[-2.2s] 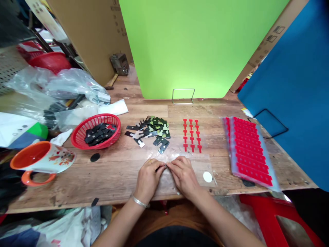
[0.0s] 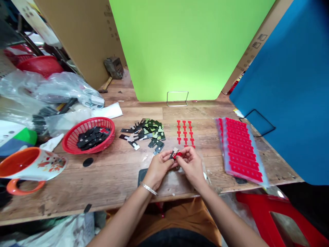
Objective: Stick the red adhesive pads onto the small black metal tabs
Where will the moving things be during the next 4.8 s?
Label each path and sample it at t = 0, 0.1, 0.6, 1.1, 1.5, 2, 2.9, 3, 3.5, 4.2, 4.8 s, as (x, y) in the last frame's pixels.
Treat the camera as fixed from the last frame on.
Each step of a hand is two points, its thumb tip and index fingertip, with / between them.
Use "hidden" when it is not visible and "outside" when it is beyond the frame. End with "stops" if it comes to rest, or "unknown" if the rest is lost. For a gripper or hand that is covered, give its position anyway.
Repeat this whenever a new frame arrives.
small black metal tab: (174, 154) (173, 154) (173, 155) (173, 154) (172, 154) (174, 156) (174, 159) (172, 160) hidden hidden hidden
small black metal tab: (134, 145) (134, 145) (134, 145) (134, 145) (134, 145) (134, 145) (134, 145) (134, 145) (134, 145) (132, 146) (160, 161)
red T-shaped adhesive pad: (178, 155) (177, 155) (177, 156) (177, 156) (174, 155) (175, 155) (174, 158) (172, 159) hidden hidden hidden
left hand: (177, 161)/(176, 152) (177, 162)/(176, 153) (179, 161)/(177, 153) (179, 161)/(178, 153) (177, 157)/(176, 152) (178, 158)/(178, 154) (177, 162)/(177, 161) (175, 164)/(175, 164) (98, 132)/(95, 127) (133, 147)/(135, 146) (157, 163)/(160, 163)
right hand: (178, 156)/(182, 154) (177, 157)/(181, 155) (176, 157)/(179, 156) (177, 157)/(180, 156) (178, 159)/(177, 156) (181, 153)/(179, 154) (176, 157)/(177, 159) (174, 158)/(175, 162) (177, 157)/(176, 160) (181, 156)/(180, 159) (166, 167)/(159, 159)

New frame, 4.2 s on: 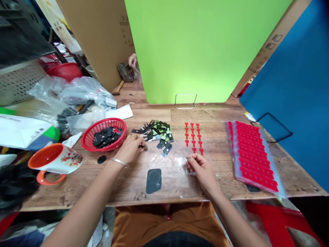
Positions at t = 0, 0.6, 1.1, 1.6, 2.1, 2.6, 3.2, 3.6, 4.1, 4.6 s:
small black metal tab: (142, 145) (168, 162) (170, 157) (187, 144) (186, 143) (186, 143) (187, 144) (186, 157) stops
red T-shaped adhesive pad: (194, 150) (194, 150) (194, 150) (194, 150) (195, 150) (195, 149) (202, 147) (192, 158) (189, 159) (188, 160)
left hand: (143, 147)/(144, 146) (166, 164)/(168, 164) (170, 159)/(169, 159) (189, 146)/(186, 145) (189, 146)/(187, 145) (190, 145)/(187, 145) (191, 146)/(188, 145) (190, 165)/(188, 157) stops
right hand: (190, 158)/(188, 161) (174, 168)/(167, 159) (192, 153)/(188, 150) (197, 149)/(195, 149) (197, 149)/(194, 150) (197, 148)/(194, 151) (203, 146)/(203, 146) (191, 159)/(194, 157) (188, 160)/(190, 159) (188, 161)/(189, 159)

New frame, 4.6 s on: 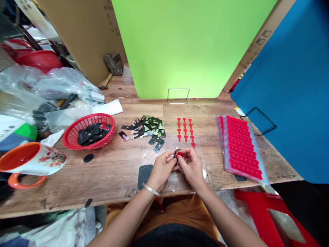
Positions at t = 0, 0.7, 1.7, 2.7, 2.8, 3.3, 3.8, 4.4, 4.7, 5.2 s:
small black metal tab: (176, 154) (175, 153) (177, 157) (177, 163) (177, 163) hidden hidden hidden hidden hidden
small black metal tab: hidden hidden hidden hidden hidden hidden (160, 141) (155, 154) (160, 160) (163, 160)
left hand: (181, 159)/(180, 152) (179, 157)/(179, 153) (183, 160)/(184, 155) (182, 165)/(181, 167) (181, 166)/(181, 168) (105, 134)/(105, 130) (135, 152)/(138, 148) (155, 155)/(158, 153) (157, 162)/(160, 162) (159, 162)/(160, 163)
right hand: (179, 156)/(181, 154) (181, 158)/(179, 154) (184, 155)/(182, 156) (179, 160)/(181, 166) (178, 161)/(180, 167) (173, 157)/(171, 158) (161, 142)/(160, 143) (162, 160)/(159, 163) (168, 164)/(160, 155) (169, 161)/(165, 154)

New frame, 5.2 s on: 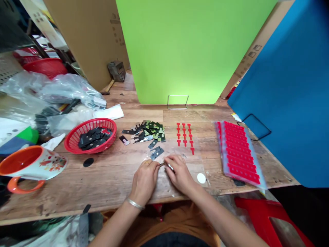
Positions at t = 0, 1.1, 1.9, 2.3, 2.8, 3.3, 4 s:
small black metal tab: (163, 164) (173, 137) (174, 145) (174, 156) stops
red T-shaped adhesive pad: (179, 142) (179, 139) (182, 149) (178, 157) (177, 157) stops
left hand: (159, 166)/(160, 167) (176, 138)/(175, 139) (177, 150)/(176, 145) (176, 163)/(176, 156) (177, 164)/(177, 156) (178, 163)/(178, 156) (176, 160)/(175, 156)
right hand: (170, 165)/(165, 158) (181, 141)/(179, 142) (181, 150)/(185, 149) (178, 159)/(181, 157) (177, 159)/(180, 157) (177, 159)/(180, 157) (181, 156)/(180, 157)

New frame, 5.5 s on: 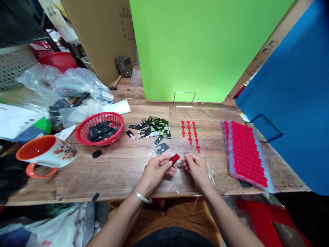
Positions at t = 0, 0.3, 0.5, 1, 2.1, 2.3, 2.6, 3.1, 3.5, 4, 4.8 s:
small black metal tab: (161, 148) (161, 148) (161, 148) (158, 146) (167, 159) (172, 164) (173, 164) (177, 152) (190, 143) (189, 139) (188, 149)
left hand: (174, 160)/(174, 156) (107, 130)/(107, 123) (128, 138)/(128, 137) (154, 151)/(152, 149) (170, 160)/(171, 162) (173, 166)/(175, 168) (173, 163)/(175, 167) (179, 155)/(176, 155) (192, 144)/(190, 145) (192, 141)/(192, 141) (192, 155)/(191, 149)
right hand: (186, 153)/(183, 162) (184, 155)/(181, 161) (178, 156)/(177, 164) (175, 161)/(175, 169) (177, 166)/(172, 159) (177, 160)/(174, 155) (179, 159)/(178, 162) (200, 148)/(196, 146) (201, 148)/(199, 149) (201, 148)/(198, 148) (194, 151)/(197, 150)

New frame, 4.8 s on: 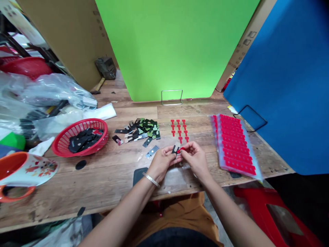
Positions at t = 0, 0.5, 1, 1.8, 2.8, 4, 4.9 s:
small black metal tab: (175, 149) (171, 155) (172, 155) (173, 154) (174, 157) hidden hidden
small black metal tab: (152, 152) (152, 152) (152, 152) (152, 152) (152, 152) (152, 152) (160, 167)
red T-shaped adhesive pad: (181, 149) (175, 155) (175, 156) (175, 155) (175, 154) hidden hidden
left hand: (180, 155)/(179, 149) (177, 162)/(177, 155) (177, 163)/(178, 155) (178, 159)/(179, 154) (178, 159)/(180, 154) (92, 133)/(84, 124) (155, 171)/(157, 172)
right hand: (181, 150)/(185, 149) (177, 156)/(178, 154) (177, 156)/(178, 154) (177, 157)/(177, 155) (179, 154)/(179, 154) (187, 149)/(182, 152) (169, 164)/(167, 161)

